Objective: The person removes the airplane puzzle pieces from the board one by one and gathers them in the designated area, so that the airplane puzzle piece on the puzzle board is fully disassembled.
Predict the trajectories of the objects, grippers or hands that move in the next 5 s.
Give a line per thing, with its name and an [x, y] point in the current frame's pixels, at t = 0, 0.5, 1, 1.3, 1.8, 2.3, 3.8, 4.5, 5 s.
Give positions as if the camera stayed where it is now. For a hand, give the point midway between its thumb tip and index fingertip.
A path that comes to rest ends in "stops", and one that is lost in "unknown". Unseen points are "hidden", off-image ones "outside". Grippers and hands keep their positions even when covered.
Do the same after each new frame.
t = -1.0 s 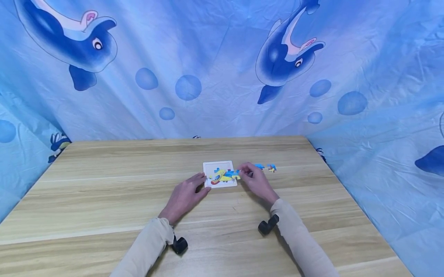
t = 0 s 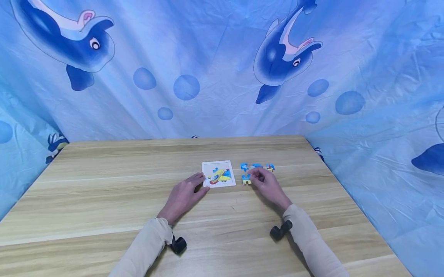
right hand: [246, 178] [247, 180] [246, 181] [247, 182] [246, 175] [233, 173] [213, 170] stops

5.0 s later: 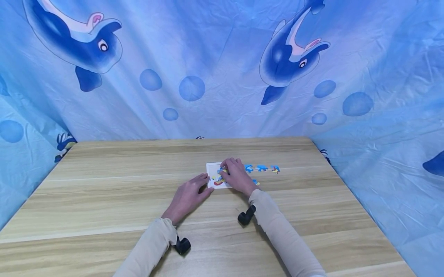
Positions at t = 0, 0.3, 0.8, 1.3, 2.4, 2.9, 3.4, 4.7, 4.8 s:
yellow airplane body puzzle piece: [221, 174] [221, 173] [221, 173] [222, 172] [224, 172] [234, 173] [248, 176] [266, 182] [266, 182]
right hand: [216, 171] [216, 171] [216, 171] [216, 171] [219, 168] [231, 169] [245, 172] [263, 180] [263, 180]

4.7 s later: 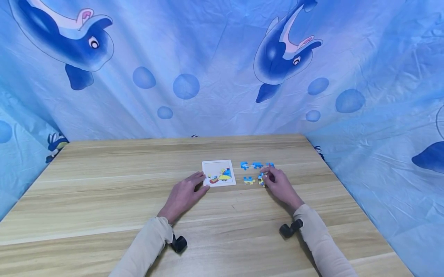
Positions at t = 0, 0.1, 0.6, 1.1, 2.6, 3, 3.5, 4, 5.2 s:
right hand: [258, 177] [258, 177] [258, 178] [259, 178] [232, 170] [223, 170] [220, 171] stops

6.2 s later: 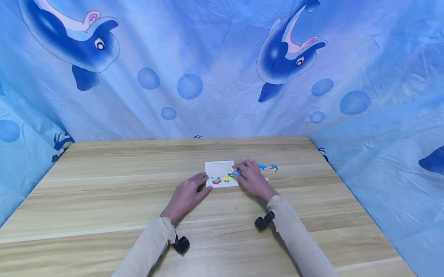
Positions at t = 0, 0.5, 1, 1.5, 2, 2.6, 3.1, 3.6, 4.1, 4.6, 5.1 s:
blue airplane tail puzzle piece: [234, 172] [243, 174] [254, 175] [265, 177] [275, 180] [277, 181] stops
right hand: [229, 173] [239, 175] [250, 176] [261, 178] [272, 180] [276, 182] [277, 182] [278, 182] [277, 181] [268, 179] [253, 178]

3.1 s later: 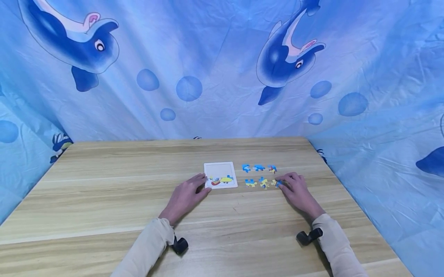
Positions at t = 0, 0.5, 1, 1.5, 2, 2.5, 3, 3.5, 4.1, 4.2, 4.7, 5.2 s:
right hand: [276, 184] [277, 183] [276, 182] [268, 180] [253, 179] [236, 177] [223, 179] [214, 180] [208, 180] stops

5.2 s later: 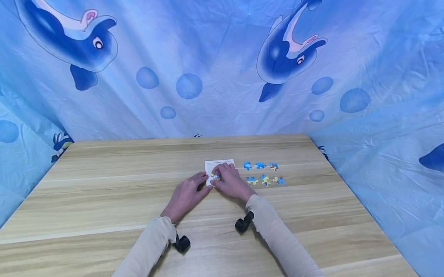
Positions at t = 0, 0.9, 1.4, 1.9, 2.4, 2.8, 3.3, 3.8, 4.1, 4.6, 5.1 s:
white and red corner puzzle piece: [212, 180] [212, 179] [214, 178] [222, 180] [237, 184] [244, 187] [252, 192] [256, 198] [257, 199] [255, 205] [255, 205]
right hand: [207, 179] [208, 178] [210, 174] [219, 175] [234, 180] [241, 183] [250, 189] [253, 194] [254, 196] [258, 199] [256, 193]

